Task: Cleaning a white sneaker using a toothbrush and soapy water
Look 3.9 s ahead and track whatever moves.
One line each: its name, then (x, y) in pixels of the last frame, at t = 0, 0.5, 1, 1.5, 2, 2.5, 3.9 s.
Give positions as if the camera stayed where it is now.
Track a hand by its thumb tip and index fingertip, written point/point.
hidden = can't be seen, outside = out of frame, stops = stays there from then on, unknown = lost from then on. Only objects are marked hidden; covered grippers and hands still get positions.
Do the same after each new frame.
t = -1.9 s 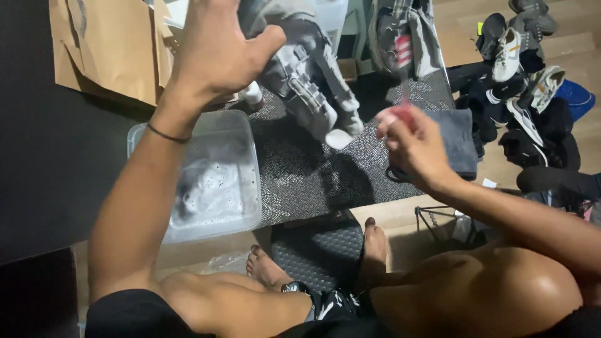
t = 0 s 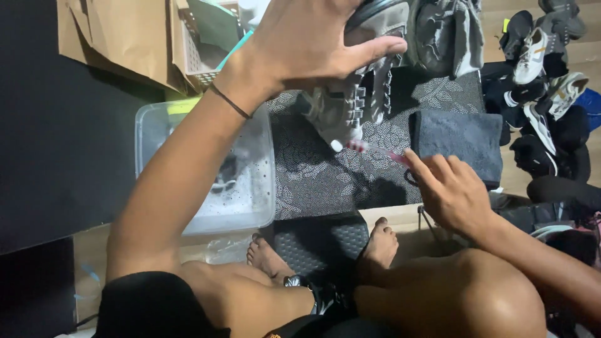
white and grey sneaker: hidden (353, 70) (346, 70) (341, 62) (333, 67) (325, 73) (350, 87)
red toothbrush: (383, 153) (365, 142) (360, 137) (363, 135) (362, 137) (358, 138) (373, 142)
right hand: (429, 176)/(409, 150) (390, 164)/(365, 137) (385, 154)/(362, 130) (380, 147)/(365, 127) (378, 147)/(360, 130) (368, 143)/(356, 135) (405, 162)/(384, 135)

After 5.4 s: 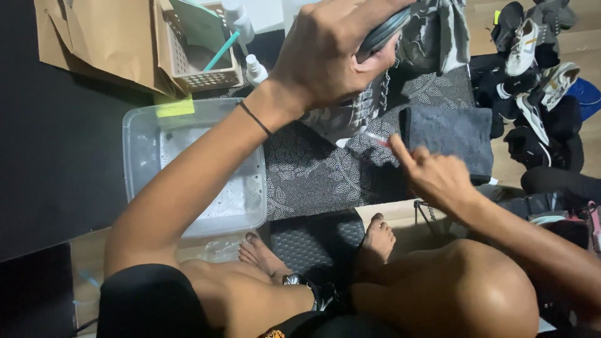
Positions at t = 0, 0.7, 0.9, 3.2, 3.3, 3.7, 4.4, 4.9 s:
white and grey sneaker: (362, 99) (367, 113) (363, 106) (320, 62) (322, 62) (325, 62) (336, 68) (334, 69)
red toothbrush: (378, 140) (374, 156) (391, 134) (354, 50) (341, 92) (356, 82) (224, 177) (236, 174)
left hand: (394, 33)/outside (413, 56)/(430, 13) (401, 52)/(415, 11) outside unknown
right hand: (415, 164)/(392, 136) (394, 172)/(380, 154) (403, 154)/(400, 129) (396, 66)/(386, 55) (377, 97)/(362, 92) (402, 90)/(375, 90) (260, 173)/(235, 168) (274, 177)/(254, 165)

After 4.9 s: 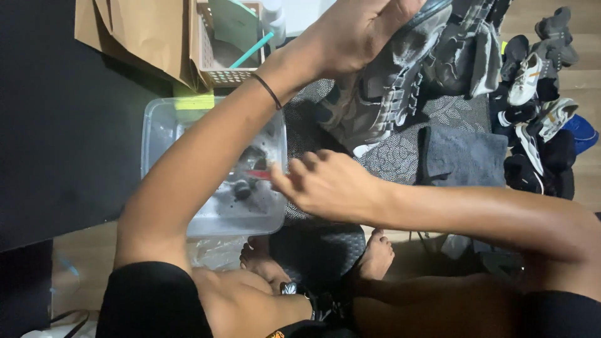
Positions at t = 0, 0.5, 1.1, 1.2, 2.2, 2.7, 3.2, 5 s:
red toothbrush: (258, 175) (307, 181) (391, 145) (388, 163) (409, 116) (378, 153) (398, 127) (385, 129)
left hand: (411, 4)/(391, 24) (406, 17)/(400, 31) (414, 13)/(380, 28) (416, 12)/(383, 28) (422, 6)/(399, 15) (425, 16)/(412, 18) (426, 11)/(411, 19) unknown
right hand: (296, 182)/(277, 167) (345, 196)/(343, 183) (447, 161)/(394, 159) (429, 177)/(388, 163) (444, 126)/(418, 127) (428, 155)/(388, 153) (437, 132)/(413, 133) (410, 137)/(397, 123)

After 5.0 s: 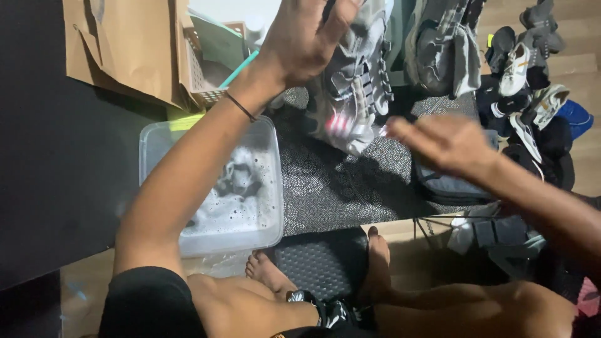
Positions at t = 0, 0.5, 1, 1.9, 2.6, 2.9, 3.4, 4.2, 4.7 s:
white and grey sneaker: hidden (359, 75) (355, 79) (364, 95) (354, 89) (350, 87) (334, 94) (328, 104) (344, 145)
red toothbrush: (376, 131) (363, 138) (393, 72) (358, 146) (376, 114) (376, 104) (365, 104) (384, 135) (396, 128)
right hand: (401, 136)/(387, 123) (407, 125)/(386, 129) (429, 76)/(435, 66) (399, 137)/(378, 138) (414, 124)/(409, 111) (416, 115)/(419, 100) (404, 107)/(398, 99) (416, 130)/(413, 128) (416, 160)/(403, 166)

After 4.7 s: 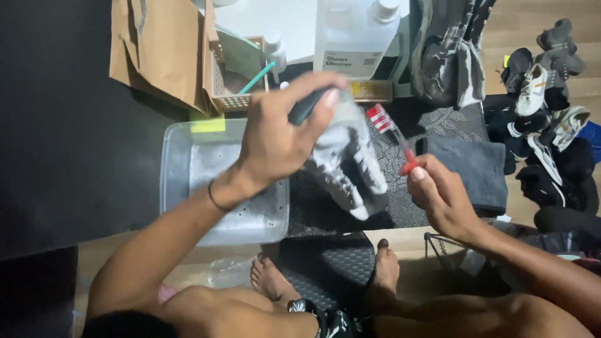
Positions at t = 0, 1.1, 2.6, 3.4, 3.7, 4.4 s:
white and grey sneaker: (343, 150) (318, 168) (311, 169) (316, 164) stops
red toothbrush: (399, 141) (385, 144) (363, 199) (363, 185) (362, 204) (372, 162)
left hand: (328, 106)/(343, 84) (302, 126)/(322, 118) (318, 115)/(330, 130) (324, 111)/(335, 122) (323, 99)/(336, 118) (326, 92)/(336, 104)
right hand: (418, 172)/(405, 178) (408, 163)/(402, 159) (389, 186)/(389, 179) (394, 166)/(393, 165) (391, 194)/(384, 186) (406, 147)/(402, 144)

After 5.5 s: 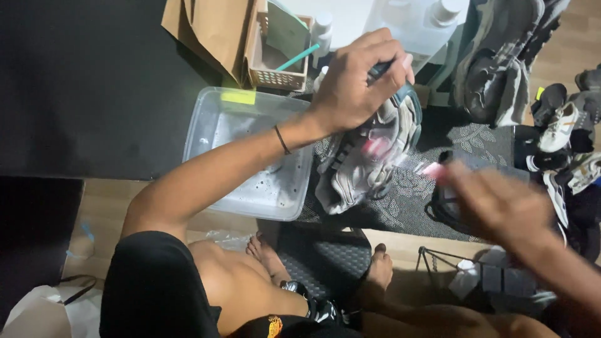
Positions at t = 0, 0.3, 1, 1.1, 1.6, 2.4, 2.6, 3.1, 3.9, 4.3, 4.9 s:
white and grey sneaker: (369, 146) (365, 145) (366, 143) (364, 139) (356, 138) (372, 162) (380, 142) (394, 135) (384, 127) (379, 151) (396, 166)
red toothbrush: (408, 162) (396, 189) (419, 163) (395, 190) (386, 199) (474, 136) (494, 118) (469, 111) (480, 109) (407, 143) (435, 136)
left hand: (407, 67)/(404, 83) (397, 65)/(394, 79) (393, 57)/(396, 77) (391, 54)/(394, 79) (378, 51)/(380, 76) (389, 161)/(416, 127) (408, 110)/(414, 78) (437, 132)/(436, 71) (420, 98)/(410, 65) (379, 83)/(370, 79) (382, 99)/(377, 85)
right hand: (434, 187)/(448, 163) (439, 194)/(433, 181) (449, 172)/(461, 162) (449, 185)/(425, 187) (451, 210)/(409, 187) (493, 166)/(491, 155) (508, 156)/(486, 147) (486, 149)/(482, 135) (472, 141)/(464, 138) (401, 198)/(415, 152) (438, 174)/(426, 164)

